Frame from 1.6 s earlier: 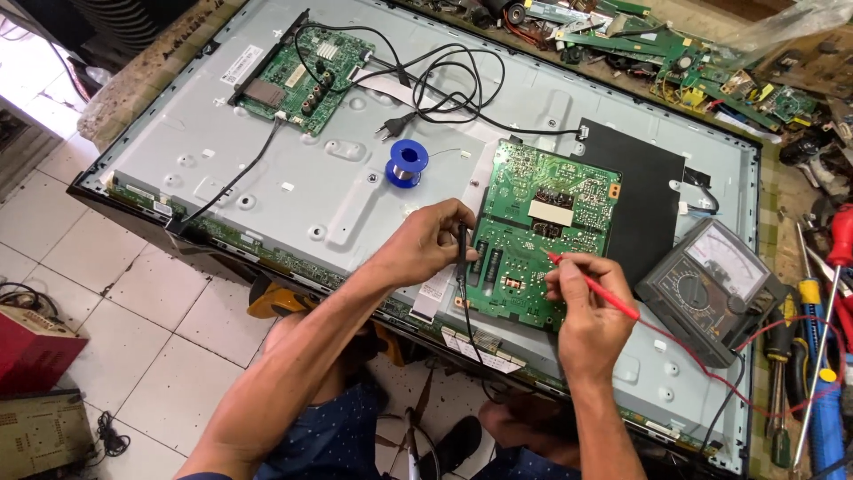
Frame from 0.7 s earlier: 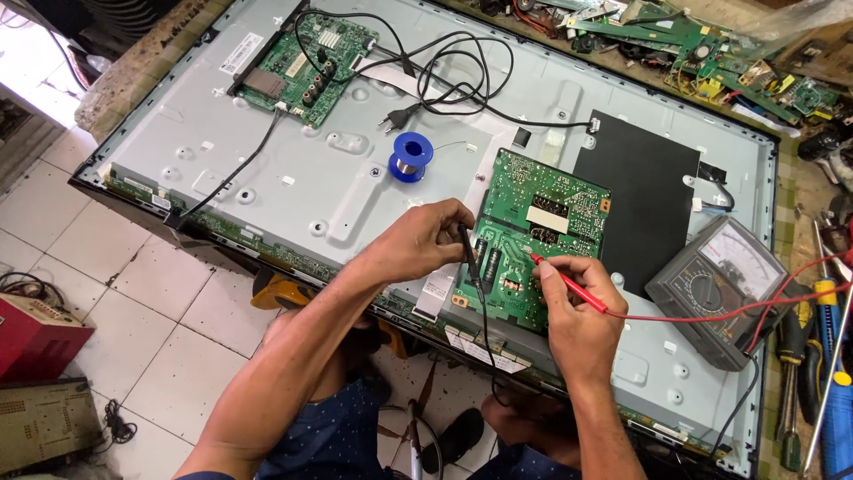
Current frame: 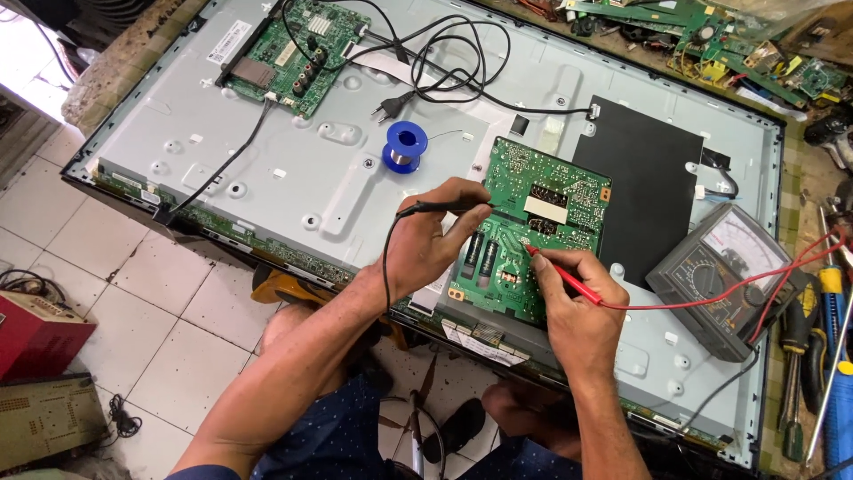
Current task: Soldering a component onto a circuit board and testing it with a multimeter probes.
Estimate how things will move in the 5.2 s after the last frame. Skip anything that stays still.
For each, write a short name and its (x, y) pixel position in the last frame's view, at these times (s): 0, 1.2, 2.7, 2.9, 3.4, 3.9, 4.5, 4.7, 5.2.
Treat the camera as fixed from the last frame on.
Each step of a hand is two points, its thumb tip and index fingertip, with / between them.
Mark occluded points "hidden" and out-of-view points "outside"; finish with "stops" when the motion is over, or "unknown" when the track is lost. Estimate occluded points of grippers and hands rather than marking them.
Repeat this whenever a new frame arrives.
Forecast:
red multimeter probe: (565, 276) (565, 278) (570, 278) (571, 276) (570, 278) (567, 278) (568, 279) (568, 279) (623, 260)
black multimeter probe: (444, 205) (474, 214) (478, 214) (477, 214) (476, 212) (475, 211) (475, 211) (475, 211) (433, 197)
left hand: (489, 206)/(497, 198) (511, 230)/(517, 218) (512, 227)/(519, 217) (511, 227)/(519, 217) (513, 227)/(520, 220) (515, 227)/(522, 220) (513, 227)/(523, 221) (513, 228)/(522, 222) (464, 196)/(464, 198)
right hand: (538, 258)/(535, 252) (540, 262)/(538, 254) (542, 258)/(542, 251) (544, 257)/(545, 251) (541, 258)/(540, 253) (543, 262)/(539, 256) (544, 263)/(540, 258) (545, 262)/(542, 256) (588, 250)/(612, 228)

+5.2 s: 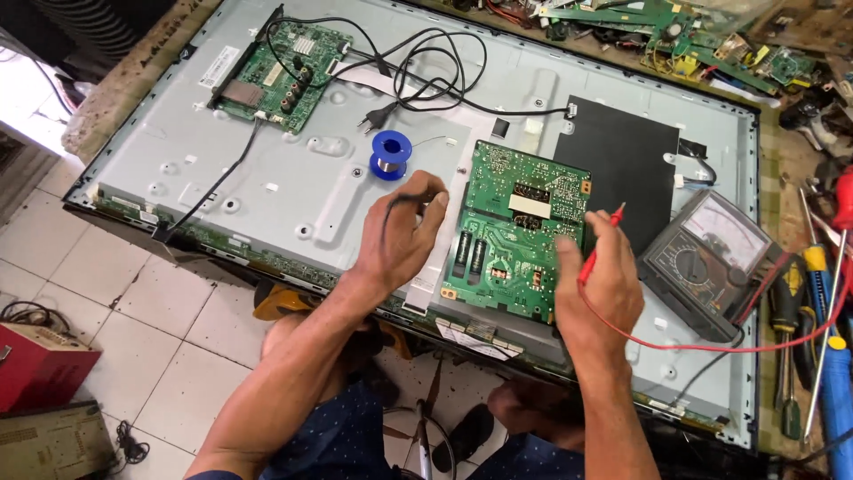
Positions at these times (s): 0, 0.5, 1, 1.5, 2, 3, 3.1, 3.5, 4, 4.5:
green and orange power supply circuit board: (518, 231) (526, 227) (668, 220) (684, 243) (601, 211) (525, 231) stops
red multimeter probe: (600, 247) (586, 233) (610, 238) (637, 243) (667, 249) (598, 276) (578, 270) (560, 272) (555, 273) (552, 275)
black multimeter probe: (416, 199) (482, 211) (638, 392) (703, 461) (500, 285) (408, 220) (442, 222) (455, 220) (465, 219) (470, 228)
left hand: (445, 196)/(447, 199) (471, 246)/(469, 240) (630, 359)/(635, 311) (692, 396)/(703, 346) (511, 288)/(526, 246) (462, 211)/(482, 190) (489, 216)/(502, 205) (501, 225)/(509, 215) (500, 225)/(509, 218) (502, 232)/(512, 227)
right hand: (566, 240)/(587, 217) (520, 231)/(576, 206) (616, 240)/(651, 206) (631, 247)/(664, 220) (606, 237)/(648, 220) (575, 246)/(568, 224) (558, 252)/(554, 240) (539, 258)/(535, 251) (535, 260)/(530, 255) (534, 263)/(530, 259)

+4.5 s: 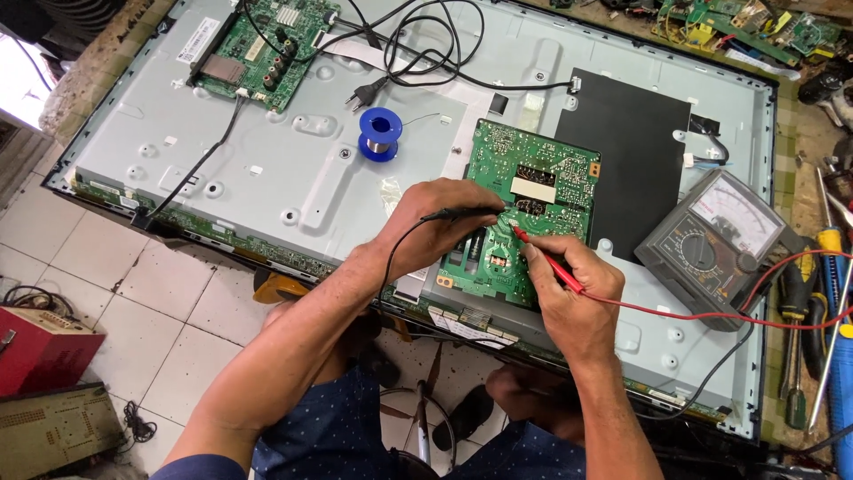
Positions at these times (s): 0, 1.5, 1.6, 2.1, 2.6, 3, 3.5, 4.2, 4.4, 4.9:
right hand: (530, 248)/(526, 245) (534, 247)/(526, 243) (531, 250)/(528, 245) (530, 248)/(528, 244) (528, 239)/(528, 229) stops

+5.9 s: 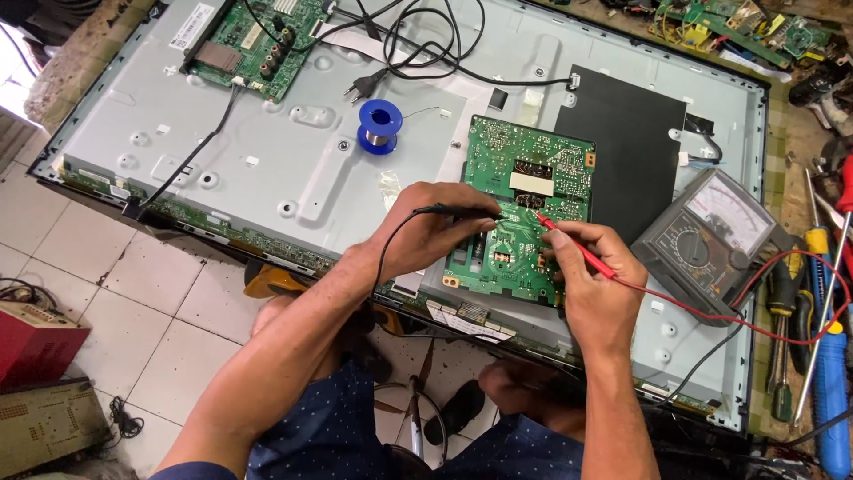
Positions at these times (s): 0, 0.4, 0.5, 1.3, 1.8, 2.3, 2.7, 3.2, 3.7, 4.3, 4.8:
red multimeter probe: (577, 247) (571, 246) (567, 244) (553, 240) (554, 242) (552, 241) (565, 251) (559, 253) (555, 255) (539, 257) (530, 255)
black multimeter probe: (458, 211) (452, 204) (452, 206) (460, 217) (460, 217) (461, 218) (463, 214) (467, 215) (432, 196) (418, 201) (422, 207)
left hand: (492, 221)/(504, 211) (490, 211)/(504, 201) (490, 210)/(503, 200) (494, 223)/(507, 215) (496, 225)/(508, 218) (494, 224)/(506, 218) (496, 215)/(508, 207) (498, 213)/(510, 208) (469, 202)/(483, 190) (461, 209)/(473, 200) (461, 215)/(472, 208)
right hand: (554, 231)/(555, 226) (547, 233)/(549, 225) (539, 232)/(543, 223) (524, 231)/(529, 219) (528, 234)/(526, 221) (527, 232)/(527, 220) (541, 236)/(541, 229) (536, 237)/(534, 232) (533, 240)/(530, 234) (516, 242)/(513, 231) (508, 240)/(507, 230)

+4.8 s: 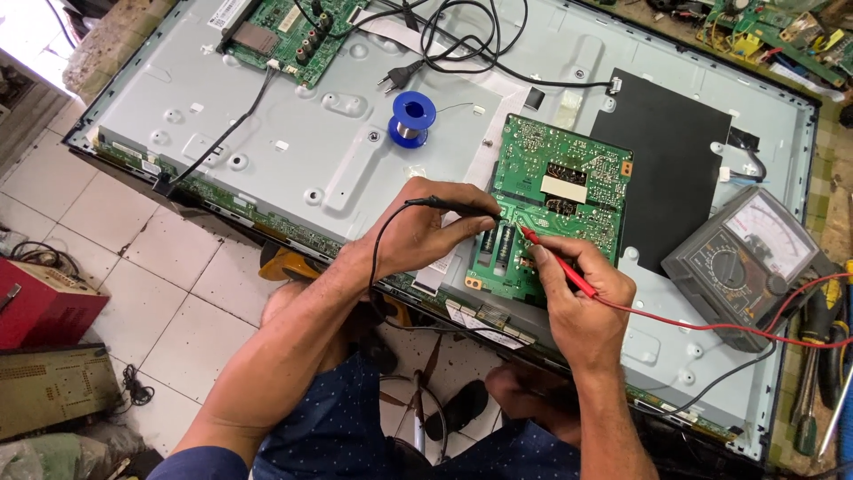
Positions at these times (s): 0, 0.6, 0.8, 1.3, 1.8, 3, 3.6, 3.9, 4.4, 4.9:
red multimeter probe: (560, 263) (560, 263) (562, 263) (561, 265) (561, 264) (542, 266) stops
black multimeter probe: (453, 205) (457, 209) (459, 209) (461, 212) (463, 210) (472, 187) stops
left hand: (492, 217)/(505, 211) (494, 220)/(506, 214) (495, 221)/(508, 214) (499, 219)/(518, 218) (498, 217)/(516, 215) (508, 208)/(519, 202) (512, 211)/(518, 210) (509, 213)/(517, 210) (509, 210)/(521, 207) (512, 209)/(524, 206)
right hand: (538, 246)/(538, 236) (535, 248)/(535, 240) (537, 248)/(536, 239) (541, 250)/(534, 241) (540, 251)/(535, 243) (522, 254)/(519, 249) (524, 252)/(519, 249) (528, 252)/(522, 248) (530, 253)/(525, 247) (534, 250)/(530, 248)

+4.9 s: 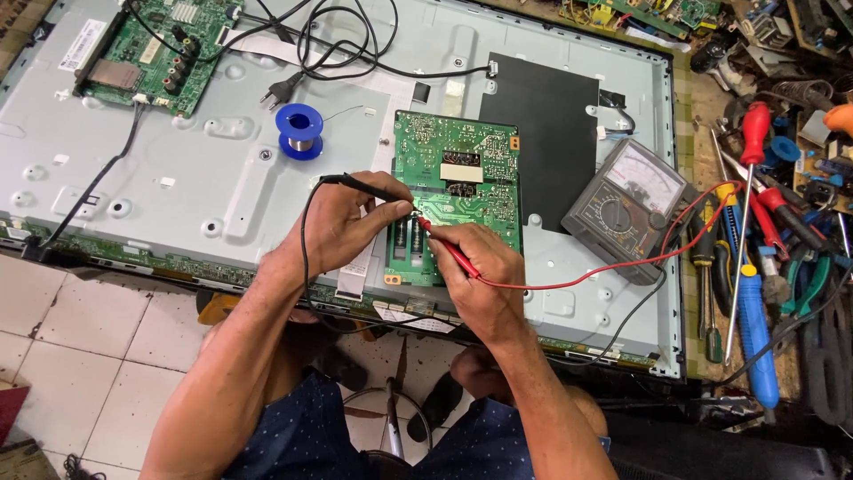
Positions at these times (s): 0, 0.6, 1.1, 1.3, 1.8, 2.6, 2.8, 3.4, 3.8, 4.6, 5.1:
left hand: (407, 202)/(417, 197) (406, 205)/(415, 198) (394, 203)/(402, 202) (394, 202)/(402, 203) (396, 203)/(404, 203) (395, 204)/(402, 202) (394, 200)/(399, 200) (396, 197)/(404, 191) (401, 196)/(408, 193) stops

